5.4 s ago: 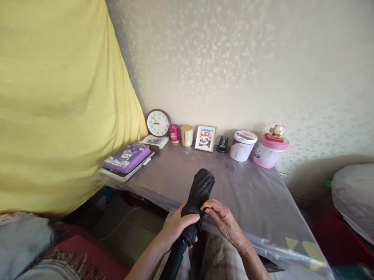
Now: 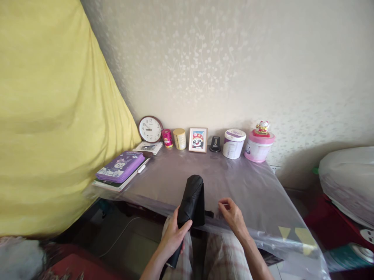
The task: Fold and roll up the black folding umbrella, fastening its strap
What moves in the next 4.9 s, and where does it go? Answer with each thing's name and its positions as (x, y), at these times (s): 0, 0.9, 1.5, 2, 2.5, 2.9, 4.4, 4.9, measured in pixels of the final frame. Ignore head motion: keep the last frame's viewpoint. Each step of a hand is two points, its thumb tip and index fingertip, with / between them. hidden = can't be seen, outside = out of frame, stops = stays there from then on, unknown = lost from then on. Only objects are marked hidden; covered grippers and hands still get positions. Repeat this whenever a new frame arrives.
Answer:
black folding umbrella: (193, 205) (194, 207) (200, 204) (197, 201) (199, 202) (197, 203) (220, 188) (201, 189)
right hand: (218, 203)/(219, 205) (207, 193)/(207, 189) (207, 185)/(210, 187) (220, 182)/(219, 181) (237, 191)/(236, 190) (237, 192)/(235, 191) unknown

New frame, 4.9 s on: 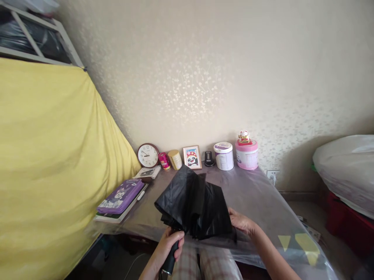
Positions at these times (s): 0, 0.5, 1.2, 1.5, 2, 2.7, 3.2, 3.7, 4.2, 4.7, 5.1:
black folding umbrella: (192, 205) (199, 220) (203, 220) (199, 220) (196, 218) (198, 222) (198, 221) (199, 222) (203, 219) stops
left hand: (185, 231)/(180, 241) (182, 245)/(181, 232) (182, 247)/(180, 229) (181, 248)/(181, 229) (181, 246)/(176, 217) (184, 249)/(184, 229) (187, 250)/(183, 221) (189, 251)/(187, 225) (189, 254)/(188, 225) stops
right hand: (220, 221)/(221, 220) (236, 225)/(234, 222) (208, 184)/(201, 180) (199, 189)/(186, 191) (197, 187)/(194, 191) (185, 192)/(185, 194) (185, 194)/(186, 196) (184, 211)/(184, 213) (194, 186)/(194, 187) (195, 185)/(197, 186) (195, 185)/(198, 186)

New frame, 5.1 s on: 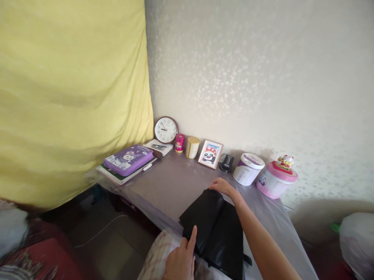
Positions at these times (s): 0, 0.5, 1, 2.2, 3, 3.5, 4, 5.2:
left hand: (186, 258)/(195, 227) (186, 258)/(194, 227) (186, 258)/(195, 227) (185, 257)/(195, 228) (186, 257)/(190, 229) stops
right hand: (210, 188)/(211, 189) (213, 187)/(211, 189) (210, 187)/(211, 188) (208, 186)/(205, 185) (201, 202)/(199, 201) (196, 207)/(195, 209) (240, 193)/(235, 195) (223, 202)/(217, 201)

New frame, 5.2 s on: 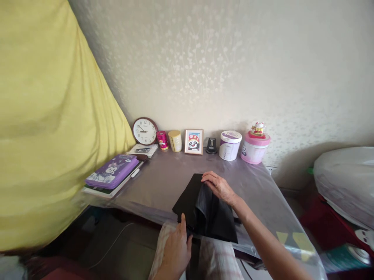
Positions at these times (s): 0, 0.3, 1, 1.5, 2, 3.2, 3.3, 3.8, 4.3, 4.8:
right hand: (207, 181)/(202, 182) (193, 181)/(190, 182) (188, 184)/(187, 186) (194, 196)/(191, 196) (199, 178)/(196, 175) (226, 196)/(226, 203) (224, 198)/(225, 203) (216, 189)/(214, 188) (197, 182)/(199, 180) (194, 186)/(195, 180)

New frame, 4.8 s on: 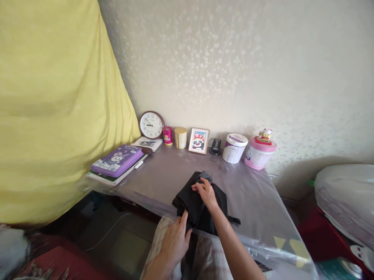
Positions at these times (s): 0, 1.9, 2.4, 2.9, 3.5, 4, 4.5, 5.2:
right hand: (197, 183)/(198, 178) (214, 171)/(209, 173) unknown

